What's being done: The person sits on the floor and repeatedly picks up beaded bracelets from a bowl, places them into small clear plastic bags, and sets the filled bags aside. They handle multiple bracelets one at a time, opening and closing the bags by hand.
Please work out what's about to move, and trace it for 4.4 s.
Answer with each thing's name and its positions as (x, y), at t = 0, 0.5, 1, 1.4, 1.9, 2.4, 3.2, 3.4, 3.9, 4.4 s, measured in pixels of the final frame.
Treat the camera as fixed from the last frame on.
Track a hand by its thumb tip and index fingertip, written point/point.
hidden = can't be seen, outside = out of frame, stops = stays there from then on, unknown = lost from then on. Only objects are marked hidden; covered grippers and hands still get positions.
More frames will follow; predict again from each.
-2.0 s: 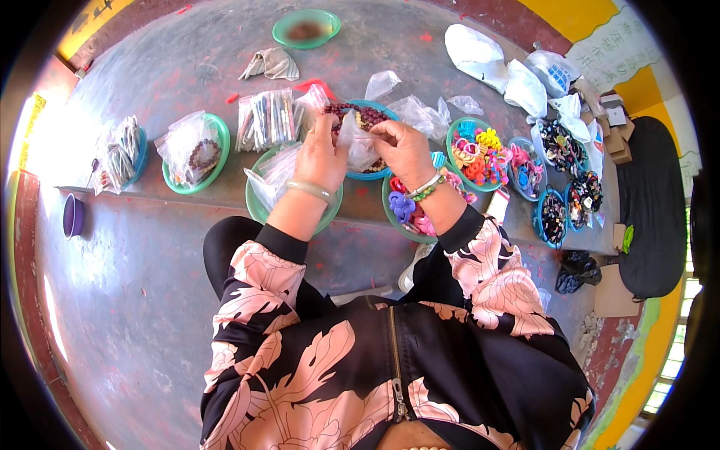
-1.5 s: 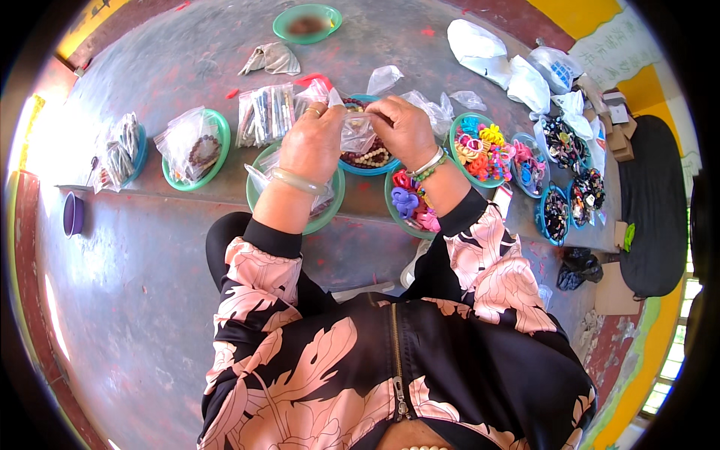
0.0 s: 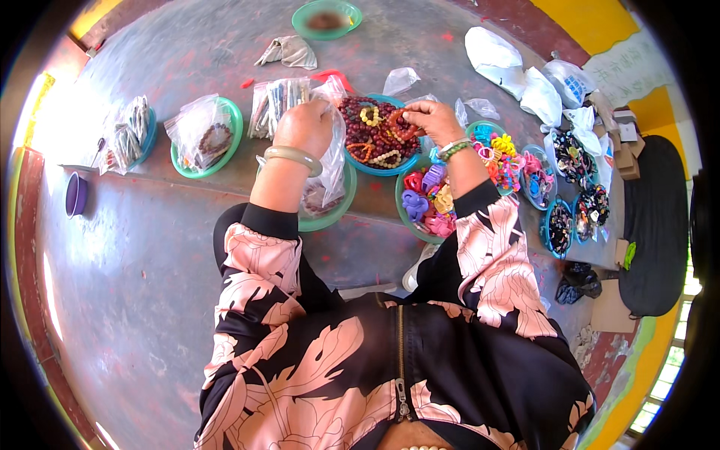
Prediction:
clear plastic zip bag: (333, 152) (366, 165) (376, 161) (369, 138) (374, 113) (392, 95) (332, 128) (316, 164) (306, 177) (310, 175)
orange-red bead bracelet: (402, 124) (388, 133) (382, 143) (373, 145) (362, 146) (384, 137) (337, 166) (321, 192) (316, 203) (321, 201)
left hand: (327, 111)/(325, 111) (357, 128)/(359, 128) (364, 125)/(368, 132) (349, 104)/(357, 105) (320, 78)/(327, 76) (357, 129)/(358, 130) (314, 139)/(319, 142) (305, 168)/(308, 169) (301, 204)/(294, 197) (293, 185)/(282, 177)
right hand: (405, 114)/(403, 113) (393, 119)/(388, 117) (382, 135)/(378, 133) (397, 141)/(388, 121) (375, 145)/(362, 139) (402, 118)/(384, 122) (362, 137)/(354, 147) (341, 165)/(338, 172) (336, 185)/(332, 182) (329, 186)/(325, 150)

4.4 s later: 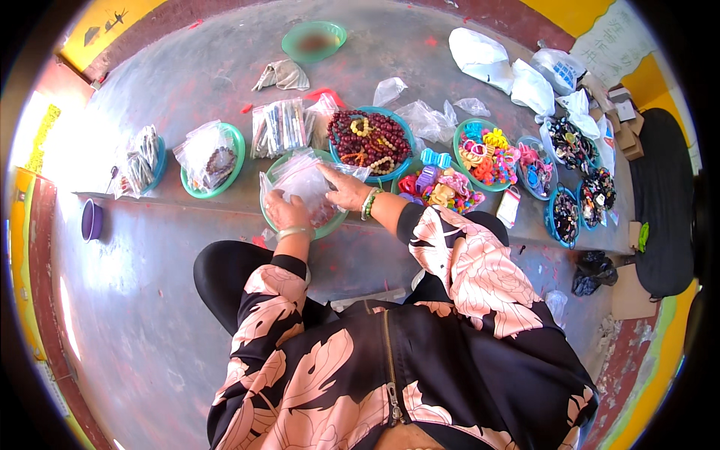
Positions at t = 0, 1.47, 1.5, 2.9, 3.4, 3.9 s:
clear plastic zip bag: (306, 186) (275, 168) stops
clear plastic zip bag: (422, 119) (422, 119) (422, 119) (374, 132) (372, 132) (374, 127)
left hand: (294, 197)/(283, 191) (309, 128)/(317, 133) (312, 128)/(320, 133) (328, 119)/(347, 119) (340, 128)/(348, 129) (331, 125)/(339, 132)
right hand: (327, 196)/(320, 162) (443, 122)/(441, 122) (441, 121)/(440, 123) (404, 133)/(402, 113) (398, 118)/(397, 125) (421, 103)/(410, 119)

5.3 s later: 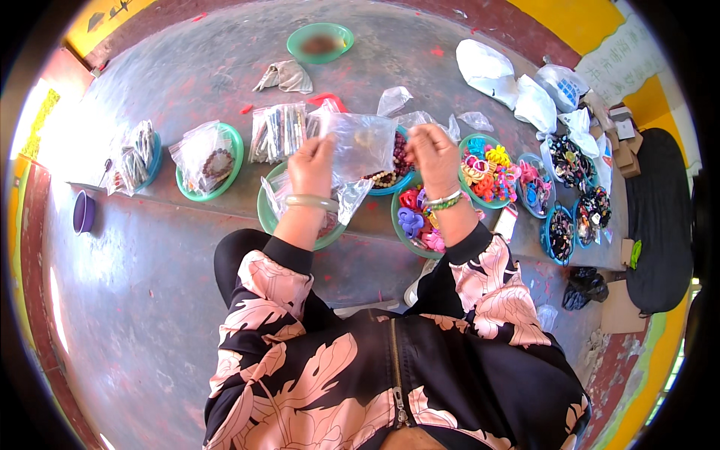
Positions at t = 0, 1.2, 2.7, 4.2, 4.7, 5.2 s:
clear plastic zip bag: (361, 146) (378, 168) (340, 151) (291, 131) (306, 136) (325, 140)
pale yellow bead bracelet: (364, 137) (364, 137) (364, 137) (378, 133) (380, 149) (383, 172)
left hand: (330, 138)/(336, 145) (371, 169)/(377, 165) (324, 153)/(325, 152) (270, 121)/(269, 122) (294, 124)/(289, 125) (319, 130)/(314, 132)
right hand: (413, 130)/(409, 135) (376, 160)/(375, 162) (376, 160)/(381, 163) (402, 155)/(395, 147) (399, 152)/(396, 145) (408, 131)/(407, 128)

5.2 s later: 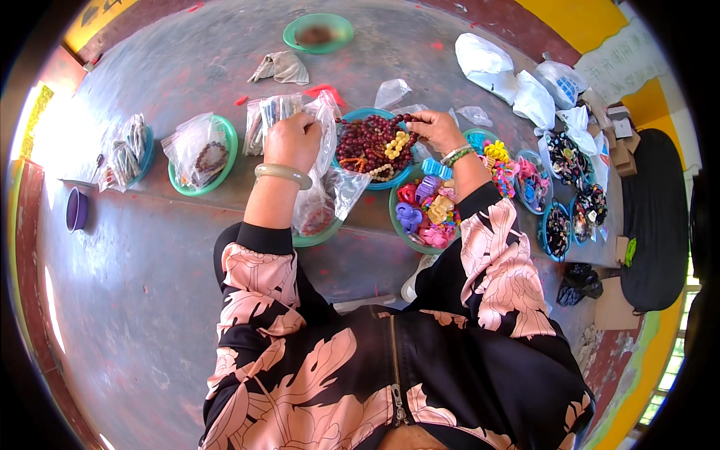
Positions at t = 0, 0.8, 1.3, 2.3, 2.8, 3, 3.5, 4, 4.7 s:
clear plastic zip bag: (323, 133) (323, 135) (348, 158) (358, 156) (355, 148) (356, 144) (341, 130) (353, 127) (341, 144)
dark red bead bracelet: (398, 124) (395, 126) (375, 122) (364, 121) (359, 139) (358, 146) (353, 150) (347, 155) (329, 175)
left hand: (318, 123)/(313, 125) (318, 126)/(314, 127) (338, 136)/(333, 140) (345, 137)/(346, 139) (347, 132)/(348, 136) (345, 130)/(347, 134) (323, 115)/(327, 118) (310, 106)/(319, 107) (319, 173)/(309, 169)
right hand: (409, 125)/(407, 122) (405, 116)/(403, 122) (403, 96)/(390, 101) (379, 113)/(371, 113) (369, 141)/(366, 142) (369, 137)/(362, 130) (370, 130)/(372, 98) (371, 122)/(359, 119) (366, 133)/(353, 145)

